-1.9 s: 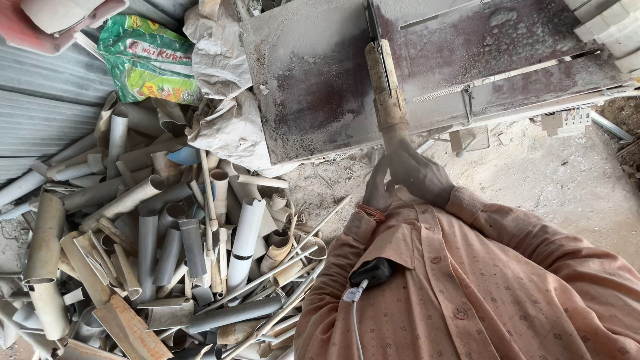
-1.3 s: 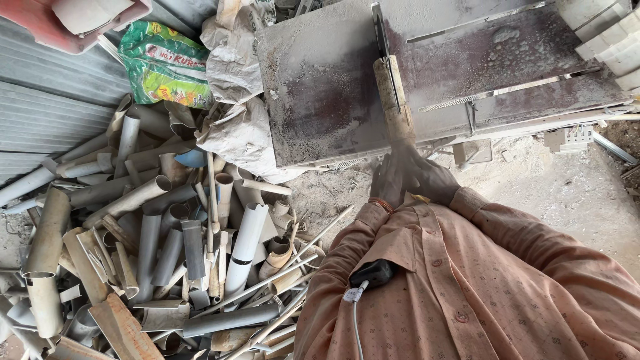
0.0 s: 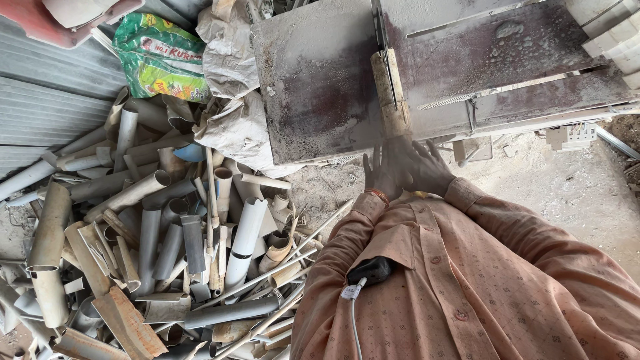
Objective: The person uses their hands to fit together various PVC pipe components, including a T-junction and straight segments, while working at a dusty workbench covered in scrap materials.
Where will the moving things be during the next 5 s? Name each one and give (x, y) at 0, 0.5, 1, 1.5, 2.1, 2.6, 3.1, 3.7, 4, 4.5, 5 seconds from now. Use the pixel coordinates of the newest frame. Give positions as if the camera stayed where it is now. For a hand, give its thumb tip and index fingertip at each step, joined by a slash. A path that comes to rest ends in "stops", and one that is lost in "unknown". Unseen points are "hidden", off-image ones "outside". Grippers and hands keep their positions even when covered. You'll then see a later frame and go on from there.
left hand: (401, 183)/(393, 147) (403, 183)/(395, 149) (402, 183)/(394, 148) (387, 174)/(398, 133) (390, 177)/(399, 135) (388, 174)/(400, 132) (397, 177)/(398, 135) (391, 174)/(398, 134) (394, 177)/(399, 134) (398, 180)/(400, 133) (398, 180)/(399, 134)
right hand: (400, 184)/(399, 155) (402, 183)/(396, 153) (402, 185)/(395, 152) (398, 177)/(400, 145) (400, 180)/(401, 160) (400, 177)/(402, 157) (399, 177)/(398, 148) (400, 179)/(400, 154) (400, 177)/(400, 153) (399, 183)/(398, 146) (405, 173)/(402, 142)

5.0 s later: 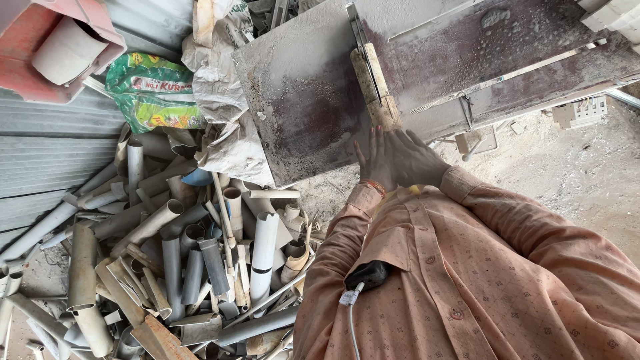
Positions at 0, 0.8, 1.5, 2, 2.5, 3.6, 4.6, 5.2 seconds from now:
beige slit PVC pipe with coupling: (380, 99) (381, 96) (379, 96) (378, 96) (390, 105) (466, 135) (424, 135) (394, 131)
left hand: (393, 178)/(385, 132) (405, 175)/(386, 129) (400, 173)/(395, 125) (398, 175)/(395, 126) (405, 177)/(404, 138) (399, 198)/(397, 180) (422, 181)/(401, 147) (399, 161)/(385, 146)
right hand: (397, 171)/(389, 140) (393, 170)/(388, 137) (389, 174)/(383, 147) (390, 174)/(386, 152) (403, 178)/(404, 166) (567, 71)/(538, 83) (434, 154)/(429, 141) (411, 153)/(411, 131)

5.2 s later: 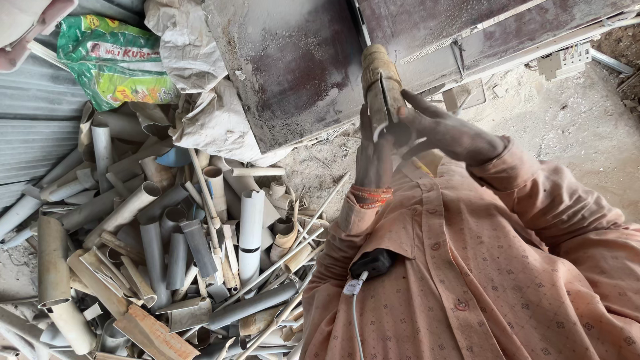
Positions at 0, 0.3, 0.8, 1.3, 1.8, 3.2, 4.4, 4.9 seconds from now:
beige slit PVC pipe with coupling: (384, 95) (396, 90) (385, 87) (388, 83) (386, 88) (386, 86) (390, 85) (393, 83)
left hand: (390, 127)/(375, 112) (406, 139)/(399, 127) (388, 129)/(387, 129) (403, 125)/(381, 100) (402, 127)/(391, 112) (417, 147)/(405, 111) (421, 134)/(421, 110) (423, 146)/(424, 116)
right hand: (404, 116)/(402, 94) (421, 129)/(420, 87) (400, 113)/(404, 79) (410, 107)/(407, 81) (409, 116)/(397, 101) (414, 149)/(411, 111) (413, 153)/(412, 118) (420, 158)/(415, 119)

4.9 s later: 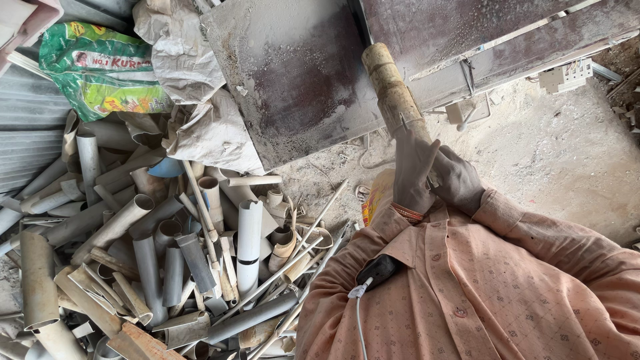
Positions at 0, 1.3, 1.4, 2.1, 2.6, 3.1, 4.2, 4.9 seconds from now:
left hand: (431, 170)/(434, 144) (429, 169)/(431, 142) (434, 172)/(431, 140) (441, 171)/(431, 138) (434, 159)/(426, 137) (432, 172)/(422, 133) (417, 191)/(426, 130) (428, 178)/(430, 126)
right hand: (426, 180)/(422, 143) (425, 179)/(425, 155) (423, 177)/(422, 152) (423, 170)/(422, 142) stops

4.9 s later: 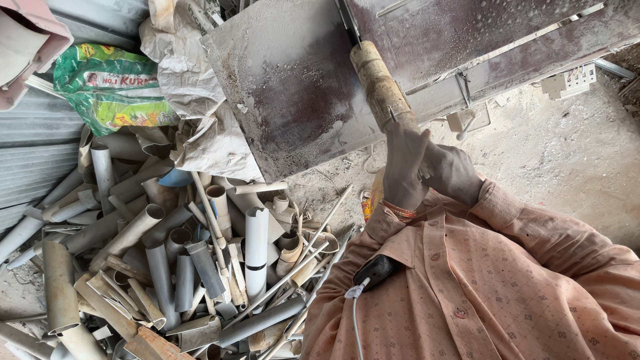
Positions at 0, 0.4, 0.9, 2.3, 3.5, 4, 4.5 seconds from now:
beige slit PVC pipe with coupling: (389, 103) (388, 102) (387, 100) (384, 99) (379, 100) (380, 95) (379, 88)
left hand: (420, 183)/(421, 132) (409, 189)/(414, 130) (435, 161)/(423, 131) (422, 159)/(422, 128) (391, 151)/(399, 157) (394, 141)/(409, 151) (399, 139)/(396, 130)
right hand: (421, 171)/(417, 149) (417, 168)/(415, 149) (419, 167)/(419, 150) (414, 162)/(414, 142) (404, 157)/(397, 126) (403, 175)/(401, 122) (404, 173)/(396, 124)

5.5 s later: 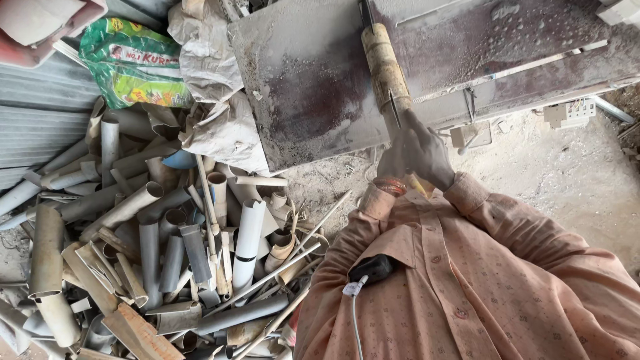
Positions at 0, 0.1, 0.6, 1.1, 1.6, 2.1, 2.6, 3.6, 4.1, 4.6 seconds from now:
left hand: (409, 147)/(404, 132) (411, 148)/(403, 131) (409, 149)/(401, 128) (405, 140)/(399, 136) (410, 149)/(402, 129) (407, 146)/(405, 134) (411, 143)/(397, 123) (407, 145)/(399, 121) (400, 162)/(394, 136) (403, 163)/(396, 145)
right hand: (412, 132)/(408, 112) (410, 130)/(410, 109) (411, 132)/(409, 111) (410, 134)/(409, 114) (410, 139)/(409, 124) (409, 137)/(409, 126) (411, 136)/(414, 114) (410, 132)/(414, 107) (408, 129)/(410, 107) (404, 139)/(408, 114)

